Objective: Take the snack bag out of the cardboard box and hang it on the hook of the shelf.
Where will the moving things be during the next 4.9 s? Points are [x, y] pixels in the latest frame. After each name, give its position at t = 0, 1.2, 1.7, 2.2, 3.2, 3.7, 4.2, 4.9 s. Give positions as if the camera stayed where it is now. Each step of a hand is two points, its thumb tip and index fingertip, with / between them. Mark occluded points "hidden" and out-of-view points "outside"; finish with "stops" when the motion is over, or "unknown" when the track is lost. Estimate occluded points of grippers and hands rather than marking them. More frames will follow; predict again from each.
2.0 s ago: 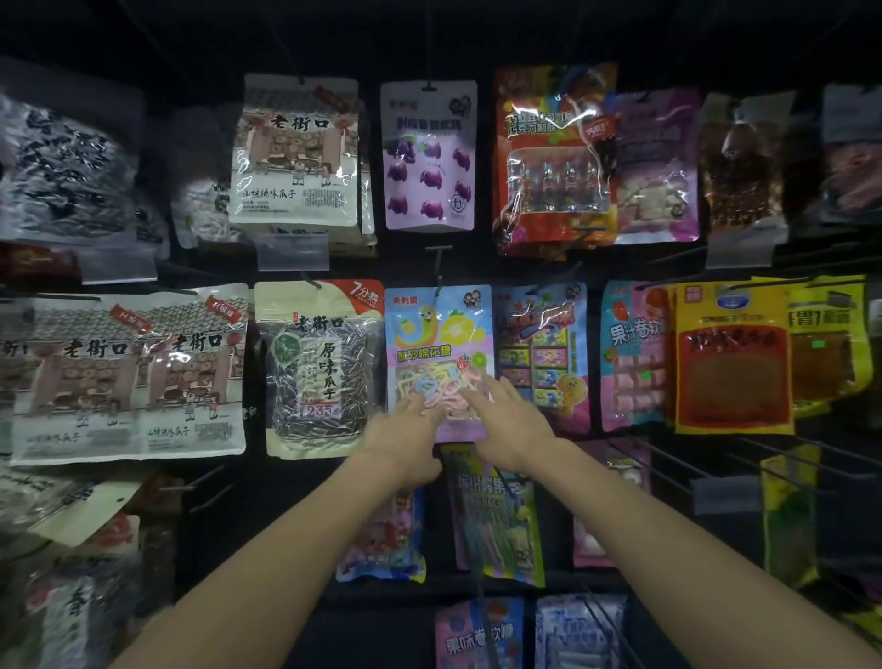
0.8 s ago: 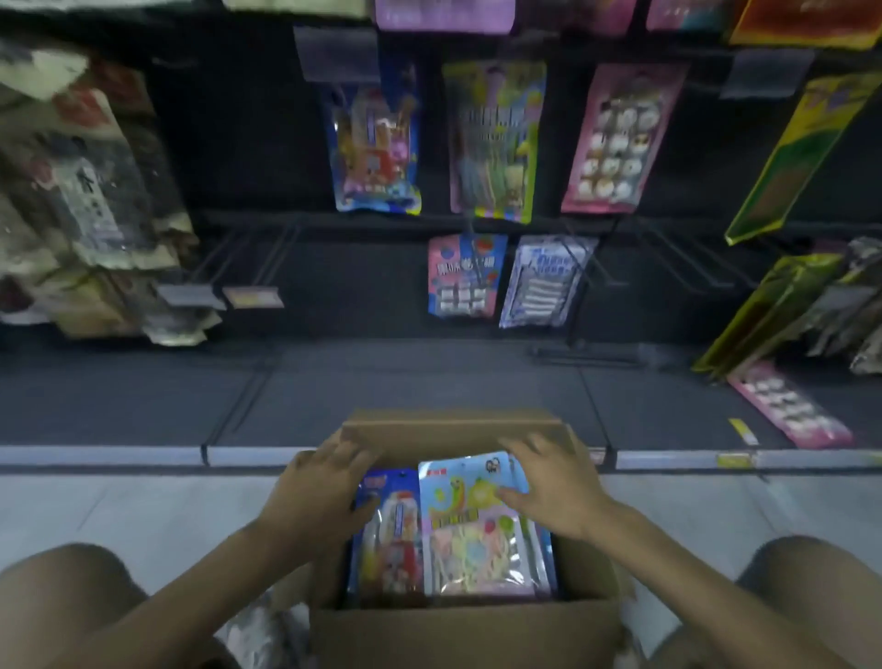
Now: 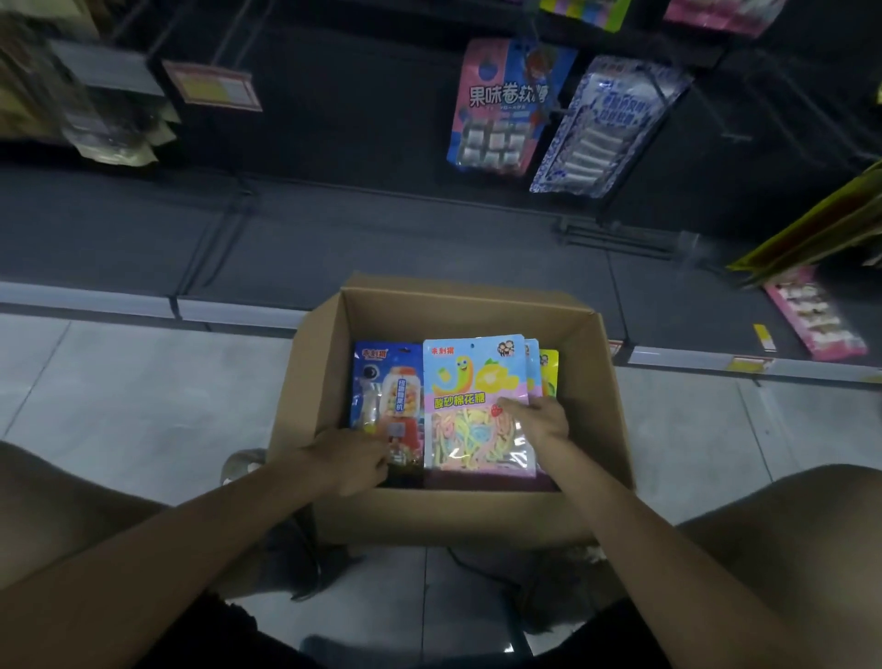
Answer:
blue and pink marshmallow bag: [477, 407] [489, 351] [534, 327] [617, 307] outside hidden hidden hidden
left hand: [391, 464]/[380, 471] [467, 362]/[459, 361] [470, 301]/[505, 331] [470, 230]/[499, 247] outside unknown
right hand: [492, 398]/[506, 411] [537, 345]/[525, 343] [549, 345]/[528, 345] [570, 338]/[548, 305] outside unknown

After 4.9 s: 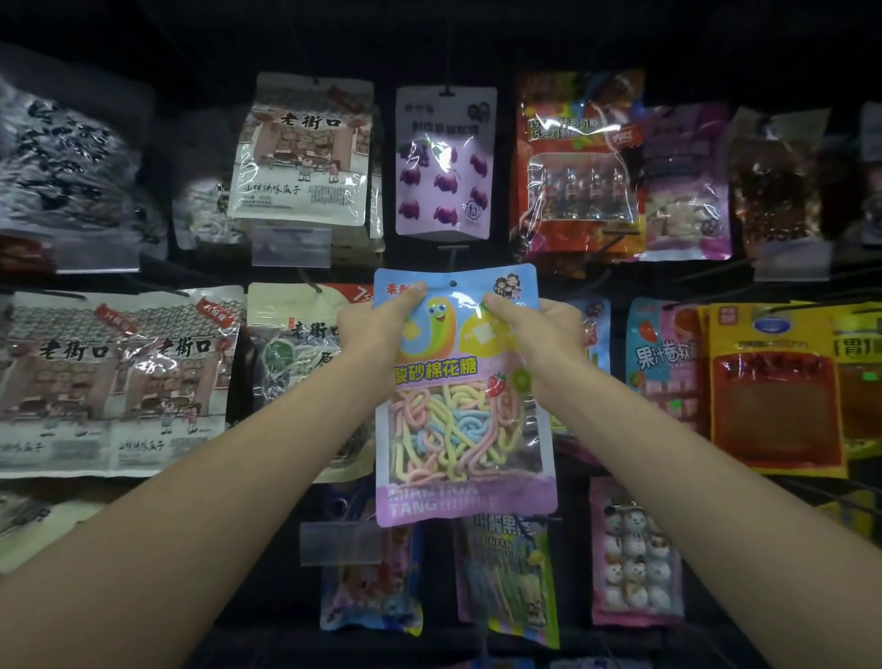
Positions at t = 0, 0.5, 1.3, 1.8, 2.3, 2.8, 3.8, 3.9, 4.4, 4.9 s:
blue and pink marshmallow bag: [462, 395] [453, 403] [456, 391] [454, 380] [451, 382] [449, 378] [447, 380] [448, 381] [447, 400] [447, 400]
left hand: [433, 281]/[403, 305] [433, 356]/[416, 378] [417, 431]/[390, 388] [424, 409]/[403, 378] [429, 441]/[413, 404] [435, 452]/[402, 392] [442, 483]/[440, 417] [444, 486]/[441, 421] [476, 643]/[460, 515] outside
right hand: [481, 300]/[490, 314] [490, 309]/[494, 341] [505, 439]/[524, 380] [503, 408]/[521, 366] [484, 429]/[500, 388] [495, 438]/[501, 397] [489, 472]/[466, 414] [487, 475]/[468, 417] [487, 629]/[503, 480] outside

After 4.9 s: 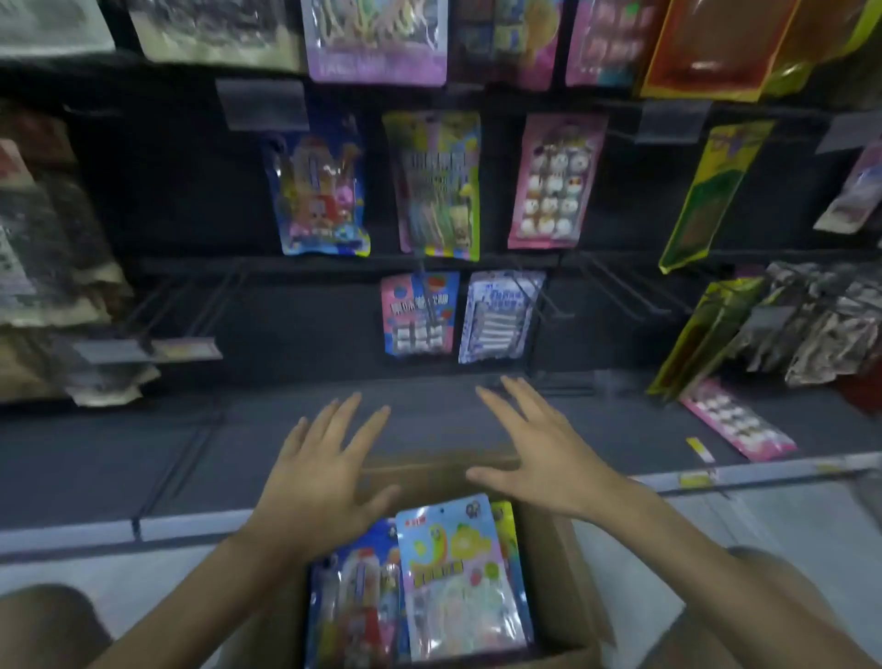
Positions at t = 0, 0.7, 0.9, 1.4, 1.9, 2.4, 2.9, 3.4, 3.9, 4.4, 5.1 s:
blue and pink marshmallow bag: [458, 579] [450, 577] [447, 577] [437, 508] [419, 478] [440, 391] [412, 200] outside outside outside outside
left hand: [393, 493]/[377, 424] outside/[368, 643] outside/[370, 652] [404, 543]/[385, 524] [408, 512]/[405, 515] [389, 356]/[397, 353] [370, 120]/[374, 144] outside outside outside outside
right hand: [465, 469]/[477, 380] [458, 582]/[485, 557] [457, 574]/[469, 564] [460, 506]/[461, 496] [461, 467]/[461, 457] [481, 369]/[484, 366] [487, 147]/[478, 151] outside outside stops

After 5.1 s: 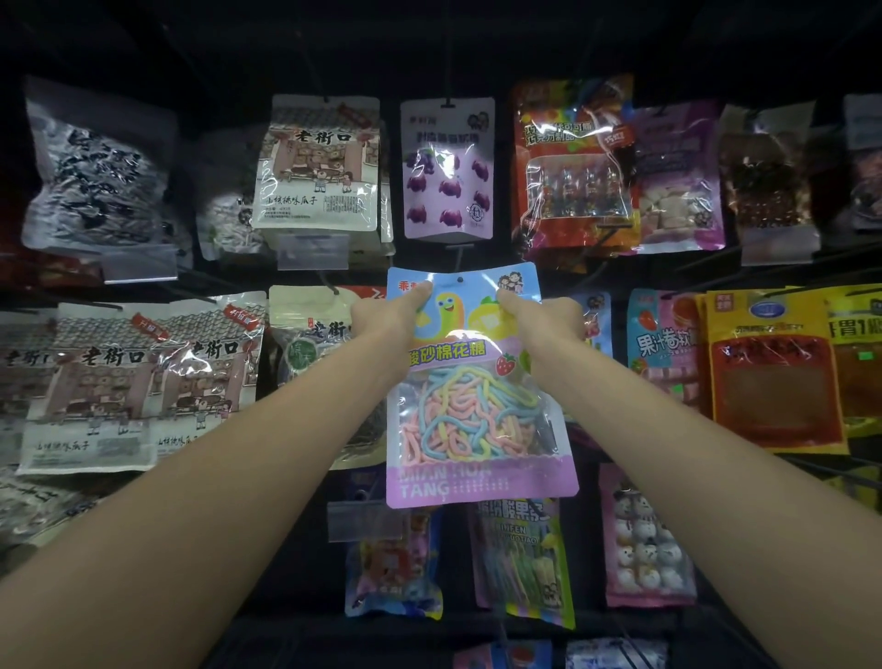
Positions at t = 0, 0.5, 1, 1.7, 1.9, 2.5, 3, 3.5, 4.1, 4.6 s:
left hand: [438, 270]/[392, 302] [445, 333]/[429, 363] [431, 457]/[379, 371] [431, 416]/[423, 379] [430, 413]/[420, 378] [441, 403]/[399, 391] [455, 377]/[411, 390] [459, 369]/[409, 379] [460, 414]/[390, 400] [434, 436]/[455, 363]
right hand: [495, 291]/[508, 311] [502, 296]/[520, 327] [505, 434]/[546, 355] [495, 409]/[509, 367] [488, 404]/[505, 368] [490, 408]/[525, 388] [471, 373]/[524, 371] [477, 366]/[513, 363] [477, 380]/[534, 358] [501, 419]/[465, 359]

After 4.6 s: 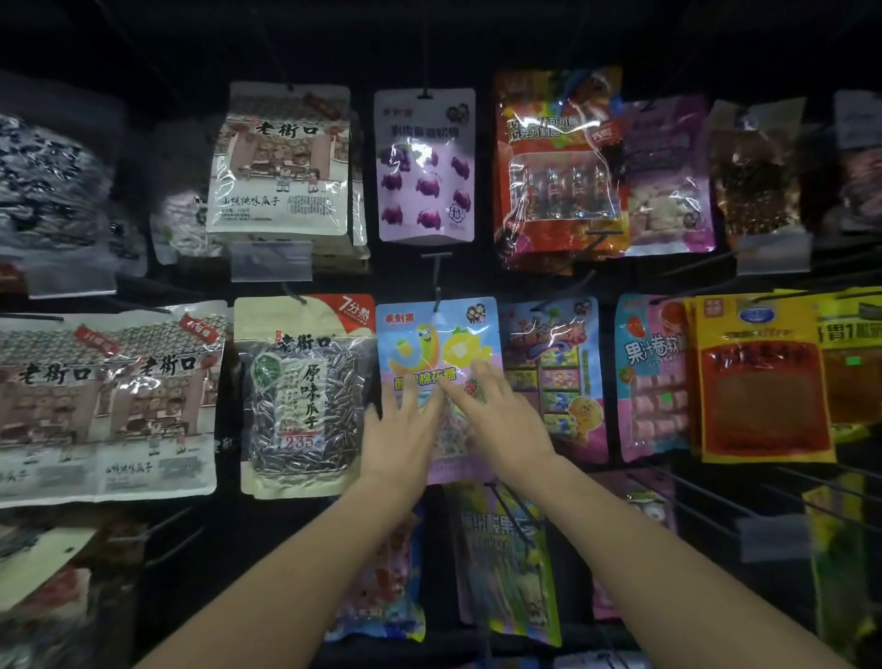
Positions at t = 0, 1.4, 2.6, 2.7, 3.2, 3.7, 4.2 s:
left hand: [413, 454]/[434, 375] [447, 548]/[443, 464] outside outside outside outside outside
right hand: [484, 434]/[445, 371] [474, 514]/[481, 425] outside outside unknown

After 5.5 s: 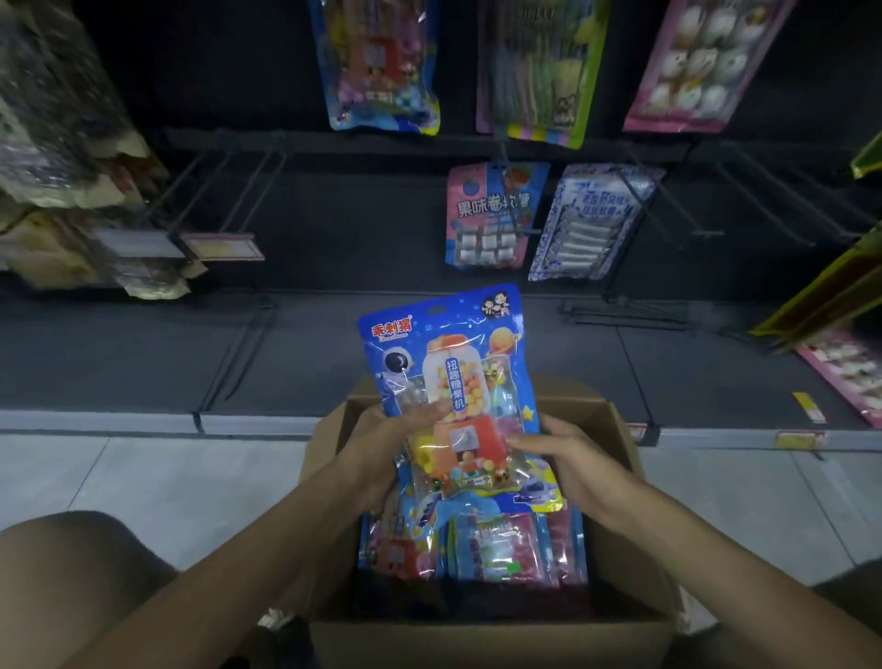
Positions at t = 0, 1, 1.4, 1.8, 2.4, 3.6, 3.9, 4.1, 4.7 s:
dark blue candy machine bag: [459, 407] [377, 255] [382, 207] [385, 178] [365, 85] [348, 79] [338, 67] [338, 65] [342, 57]
left hand: [447, 414]/[449, 408] [298, 168]/[325, 180] outside outside outside outside [282, 61]/outside [303, 109]/[246, 8] [309, 118]/[263, 66]
right hand: [503, 439]/[493, 419] [415, 152]/[419, 158] [407, 99]/[416, 118] [410, 46]/[417, 83] outside outside outside outside [375, 143]/[451, 48]

